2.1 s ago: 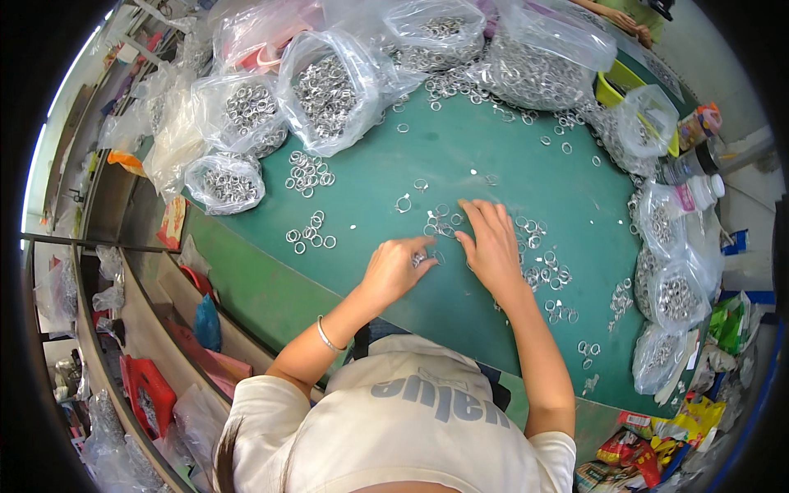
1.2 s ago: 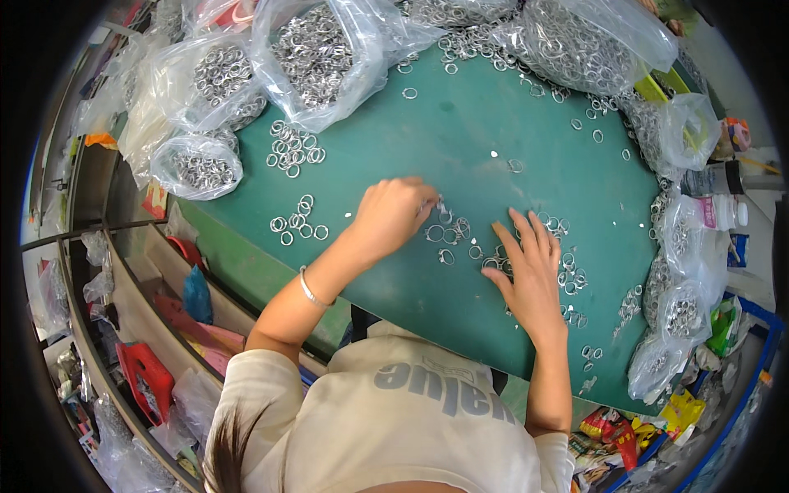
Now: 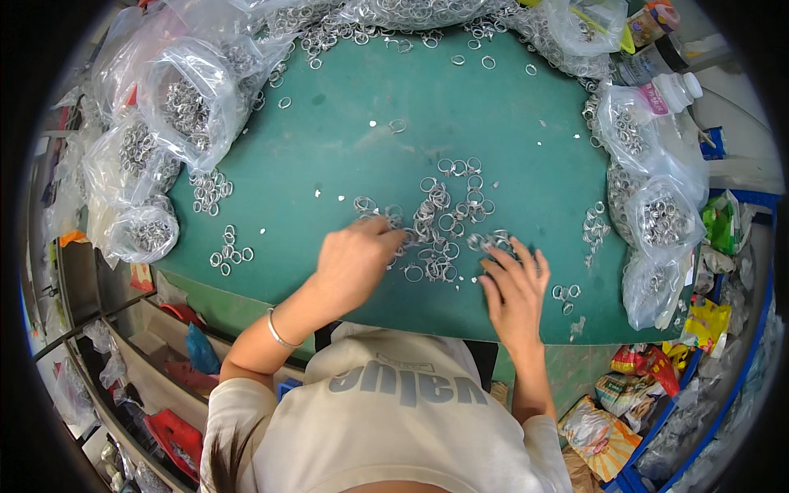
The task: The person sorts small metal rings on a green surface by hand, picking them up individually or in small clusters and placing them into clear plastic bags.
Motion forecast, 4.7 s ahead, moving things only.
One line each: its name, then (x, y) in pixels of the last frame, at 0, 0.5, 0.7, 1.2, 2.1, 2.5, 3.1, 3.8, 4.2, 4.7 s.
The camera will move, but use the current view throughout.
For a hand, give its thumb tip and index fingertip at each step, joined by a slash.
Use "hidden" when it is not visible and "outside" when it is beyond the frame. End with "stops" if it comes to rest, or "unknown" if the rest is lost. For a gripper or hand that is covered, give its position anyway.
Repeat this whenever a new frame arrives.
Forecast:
handful of silver rings: (358, 238) (365, 221) (368, 214) (368, 250) (369, 318) (370, 321) (353, 254) hidden hidden hidden
left hand: (394, 250)/(405, 236) (397, 225)/(403, 215) (375, 207)/(378, 196) (413, 260)/(418, 245) (400, 315)/(413, 311) (390, 291)/(391, 308) (351, 212)/(368, 215) (122, 233)/(129, 220) (141, 243)/(133, 223) (326, 257)/(314, 220)
right hand: (484, 277)/(485, 259) (494, 238)/(496, 218) (508, 233)/(513, 212) (457, 253)/(441, 230) (448, 264)/(444, 248) (639, 165)/(646, 157) (483, 262)/(483, 243) (459, 269)/(471, 242) (458, 268)/(477, 237) (456, 279)/(479, 228)

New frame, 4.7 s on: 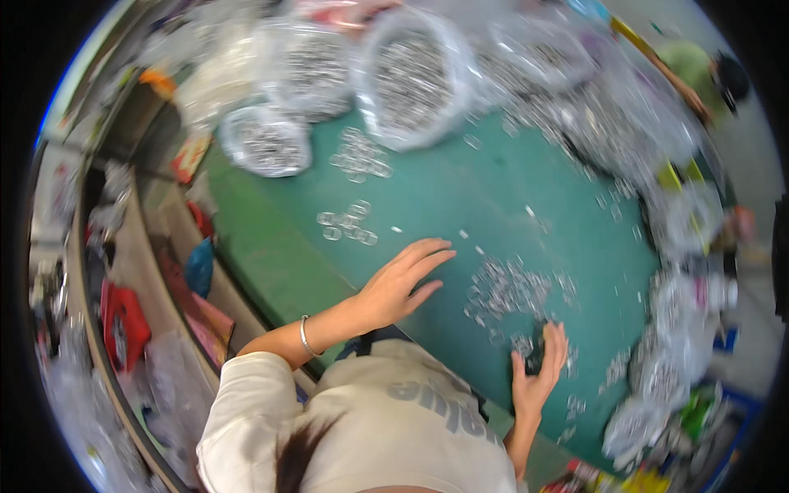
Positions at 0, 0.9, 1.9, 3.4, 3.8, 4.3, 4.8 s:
left hand: (436, 286)/(452, 254) (472, 261)/(478, 255) (474, 307)/(492, 293) (275, 161)/(273, 149) (258, 149)/(256, 141) (306, 195)/(307, 185) (316, 197)/(315, 191)
right hand: (510, 356)/(548, 328) (541, 340)/(554, 329) (506, 306)/(522, 275) (495, 298)/(495, 284) (444, 288)/(439, 273) (326, 192)/(313, 173) (311, 123)/(296, 109)

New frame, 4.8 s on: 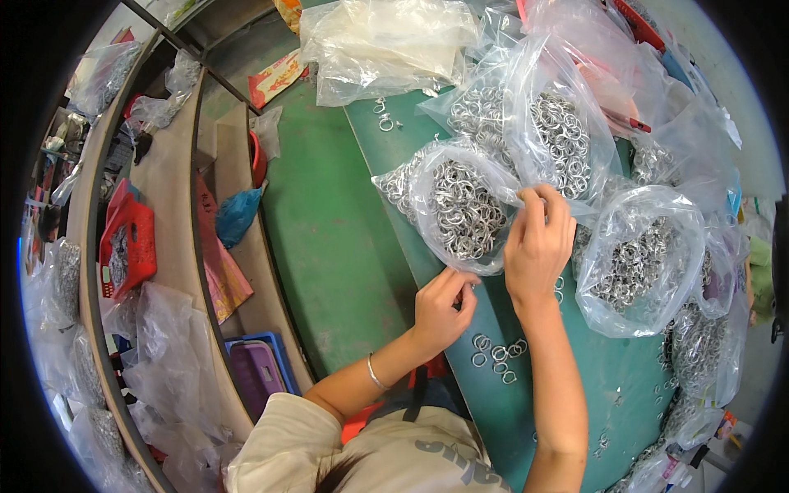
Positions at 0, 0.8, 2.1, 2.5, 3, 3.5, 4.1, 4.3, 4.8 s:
silver ring: hidden (499, 240) hidden (525, 346) (526, 383) (551, 470) hidden hidden hidden
left hand: (467, 285)/(473, 281) (468, 285)/(477, 281) (466, 286)/(472, 281) (462, 274)/(468, 268) (519, 380)/(528, 374) (536, 440)/(548, 433) outside outside outside
right hand: (523, 213)/(523, 188) (502, 230)/(505, 232) (520, 259)/(529, 252) (506, 339)/(514, 318) (519, 387)/(531, 375) (546, 474)/(552, 473) outside outside outside

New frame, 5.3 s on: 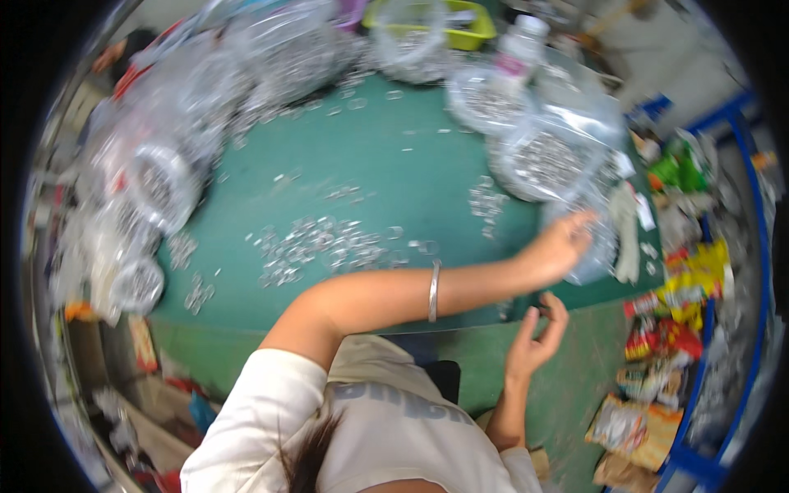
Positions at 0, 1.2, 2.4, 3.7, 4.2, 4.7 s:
bunch of silver rings: hidden (253, 242) (253, 242) (291, 254) (242, 229) hidden
left hand: (588, 241)/(593, 221) (271, 247)/(278, 221) (284, 208)/(293, 197) (300, 286)/(304, 257) (265, 240)/(266, 210) (275, 252)/(276, 225)
right hand: (532, 311)/(546, 295) (396, 248)/(390, 232) (370, 274)/(365, 255) (358, 269)/(348, 254) (349, 247)/(345, 235) (442, 219)/(442, 221)

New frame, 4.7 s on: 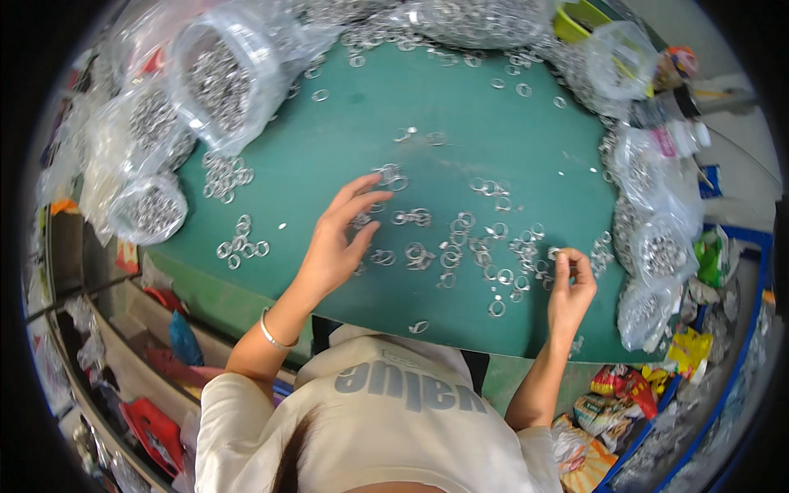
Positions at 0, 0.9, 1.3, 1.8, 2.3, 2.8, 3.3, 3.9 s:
left hand: (372, 226)/(389, 195) (432, 276)/(452, 240) (413, 249)/(437, 236) (468, 267)/(489, 246) (500, 273)/(520, 259) (489, 267)/(490, 258) (247, 243)/(245, 233) (222, 253)/(219, 244)
right hand: (560, 255)/(558, 256) (540, 267)/(545, 256) (508, 269)/(513, 259) (530, 288)/(538, 278) (534, 275)/(543, 265) (535, 278)/(558, 252) (483, 285)/(510, 244) (484, 298)/(530, 252)

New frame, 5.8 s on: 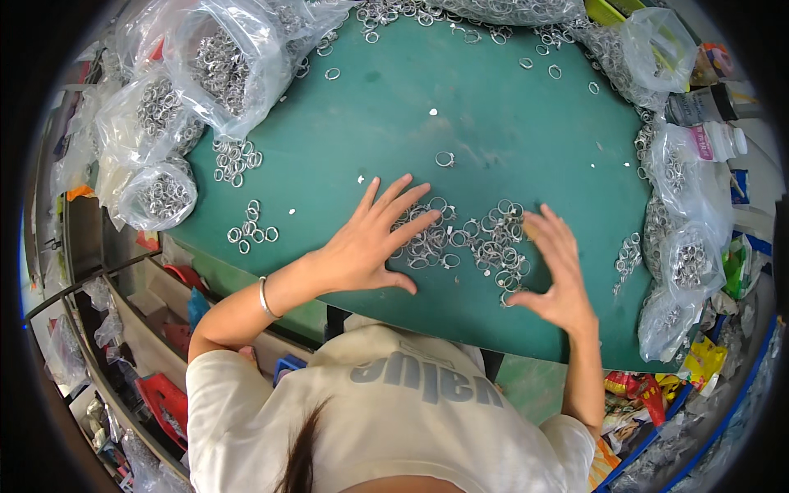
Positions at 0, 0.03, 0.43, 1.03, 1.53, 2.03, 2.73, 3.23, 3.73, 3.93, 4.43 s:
clump of silver rings: (499, 240) (499, 240) (492, 242) (505, 246) (516, 248) (516, 248) (506, 223) (462, 227) stops
left hand: (413, 291)/(437, 218) (414, 289)/(437, 217) (425, 260)/(444, 228) (443, 251)/(451, 232) (451, 239)/(458, 234) (474, 279)/(496, 248) (512, 235)/(524, 206) (462, 197)/(483, 176) (450, 216)/(474, 198) (408, 216)/(427, 188) (406, 291)/(416, 220)
right hand: (501, 298)/(514, 229) (496, 305)/(513, 233) (479, 266)/(480, 233) (470, 246)/(475, 236) (528, 287)/(539, 269) (674, 331)/(677, 328) (544, 267)/(553, 252) (527, 291)/(547, 259) (569, 149)/(584, 119) (537, 240)/(543, 203) (477, 314)/(512, 244)

